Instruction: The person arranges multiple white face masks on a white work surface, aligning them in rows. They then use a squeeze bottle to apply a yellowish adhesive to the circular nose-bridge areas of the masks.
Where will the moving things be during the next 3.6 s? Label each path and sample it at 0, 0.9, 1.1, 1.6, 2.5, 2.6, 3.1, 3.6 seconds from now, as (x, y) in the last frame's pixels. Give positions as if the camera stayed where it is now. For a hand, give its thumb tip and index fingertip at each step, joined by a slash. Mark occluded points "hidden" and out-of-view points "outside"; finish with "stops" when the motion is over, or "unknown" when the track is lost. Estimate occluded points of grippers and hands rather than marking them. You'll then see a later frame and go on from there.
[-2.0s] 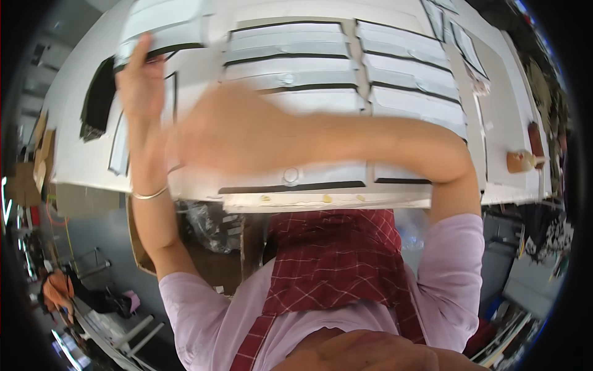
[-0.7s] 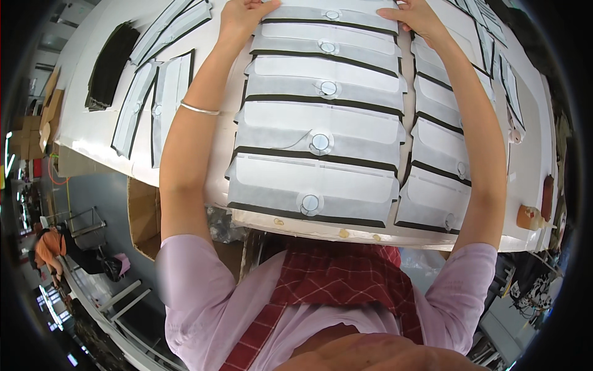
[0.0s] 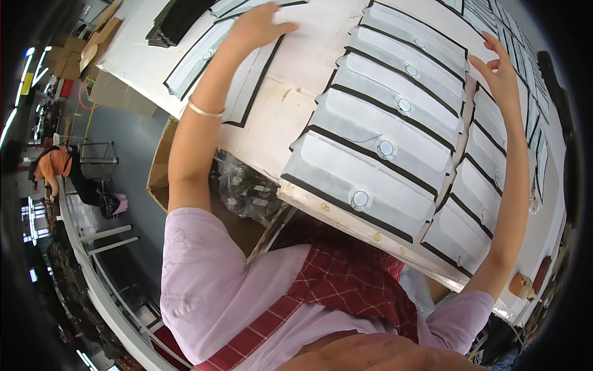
white mask panel with black edges: (246, 76) outside (449, 53) (527, 126) (503, 106) (508, 112) (503, 103) (503, 103)
left hand: (302, 32)/(281, 13) outside (415, 10)/(418, 12) (492, 50)/(487, 48) (476, 80)/(482, 60) (481, 88)/(482, 69) (458, 129)/(467, 90) (458, 149)/(478, 110)
right hand: (470, 59)/(481, 35) (381, 99)/(390, 58) (474, 93)/(475, 71) (547, 131)/(549, 130) (527, 130)/(533, 125) (532, 145)/(532, 134) (533, 148)/(526, 133) (535, 169)/(529, 154)

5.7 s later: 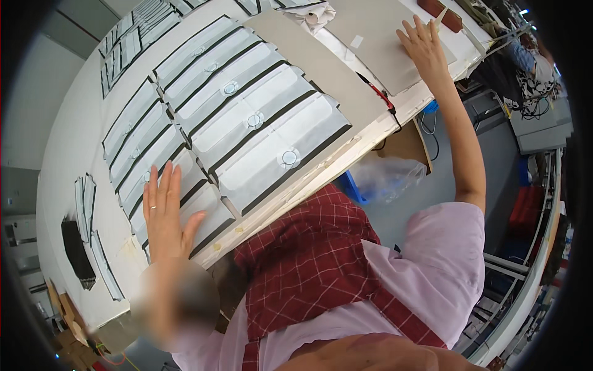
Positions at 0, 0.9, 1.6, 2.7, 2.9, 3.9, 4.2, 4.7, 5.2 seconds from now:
squeeze bottle of yellowish glue: (429, 39) outside outside hidden hidden hidden outside (191, 30) (178, 48)
left hand: (203, 211)/(175, 168) (174, 108)/(165, 87) (201, 83)/(191, 66) stops
right hand: (415, 46)/(401, 29) outside outside outside outside outside outside (175, 12)/outside (170, 15)/outside

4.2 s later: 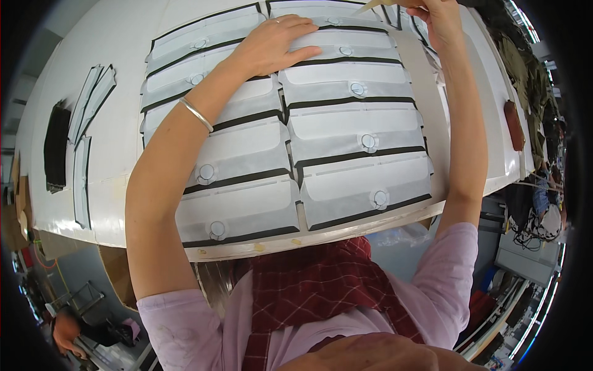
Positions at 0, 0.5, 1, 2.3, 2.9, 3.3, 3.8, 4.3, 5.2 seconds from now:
squeeze bottle of yellowish glue: (408, 2) (363, 3) (335, 7) (354, 10) (381, 14) (402, 19) (387, 25) (452, 33) (417, 60)
left hand: (318, 52)/(313, 28) (319, 52)/(313, 28) (316, 52)/(311, 28) (315, 50)/(311, 26) (320, 51)/(316, 27) (334, 65)/(319, 45) (336, 83)/(320, 58) (340, 87)/(324, 61) (343, 137)/(335, 101)
right hand: outside outside outside outside outside outside (369, 2)/outside (433, 26)/(443, 8) (407, 50)/(411, 35)

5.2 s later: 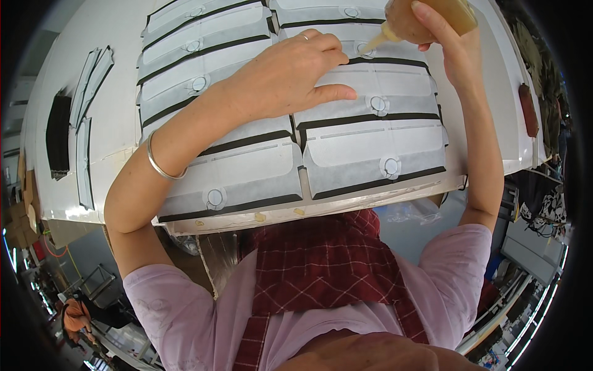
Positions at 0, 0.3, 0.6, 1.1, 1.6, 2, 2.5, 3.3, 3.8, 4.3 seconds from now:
squeeze bottle of yellowish glue: (426, 19) (433, 26) (449, 31) (504, 71) (444, 40) (452, 44) (483, 76) (453, 71) (526, 124) (471, 127)
left hand: (348, 98)/(339, 61) (348, 100)/(339, 62) (348, 100)/(339, 62) (343, 120)/(343, 72) (339, 119)/(338, 71) (337, 117)/(337, 71) (344, 153)/(352, 107) (346, 158)/(352, 111) (343, 160)/(350, 110) (350, 214)/(364, 164)
right hand: (414, 6)/outside (411, 24)/outside (436, 38)/(453, 9) (512, 72)/(509, 50) (431, 43)/(439, 26) (440, 45)/(466, 25) (495, 80)/(489, 59) (444, 79)/(449, 56) (509, 111)/(526, 90) (477, 138)/(482, 101)

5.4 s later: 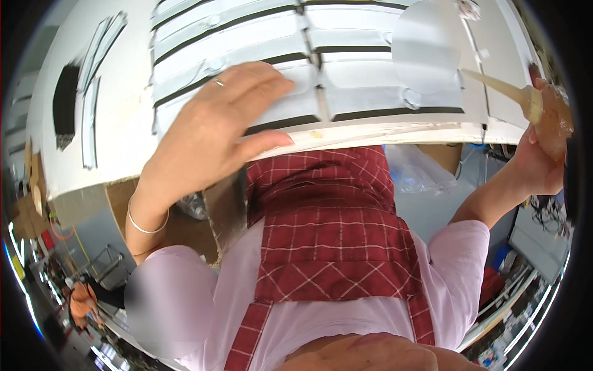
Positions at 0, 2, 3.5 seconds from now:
squeeze bottle of yellowish glue: (552, 119) (547, 84) (518, 75)
left hand: (286, 147)/(287, 86) (250, 156)/(235, 111) (258, 154)/(238, 129)

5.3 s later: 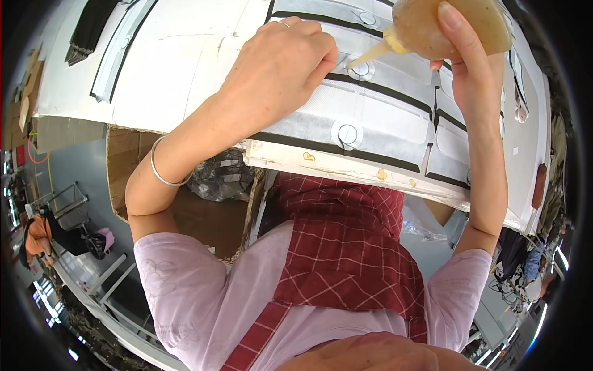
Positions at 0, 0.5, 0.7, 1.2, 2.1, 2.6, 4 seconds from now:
squeeze bottle of yellowish glue: (448, 26) (442, 24) (447, 31) (450, 35) outside (449, 6) outside
left hand: (325, 64)/(317, 59) (288, 117)/(293, 69) (317, 124)/(320, 71) (321, 129)/(322, 69) (333, 63)/(333, 28) (341, 90)/(338, 46) (358, 66)/(340, 27)
right hand: (448, 15)/outside (441, 9)/outside (435, 13)/outside (404, 33)/outside outside outside outside

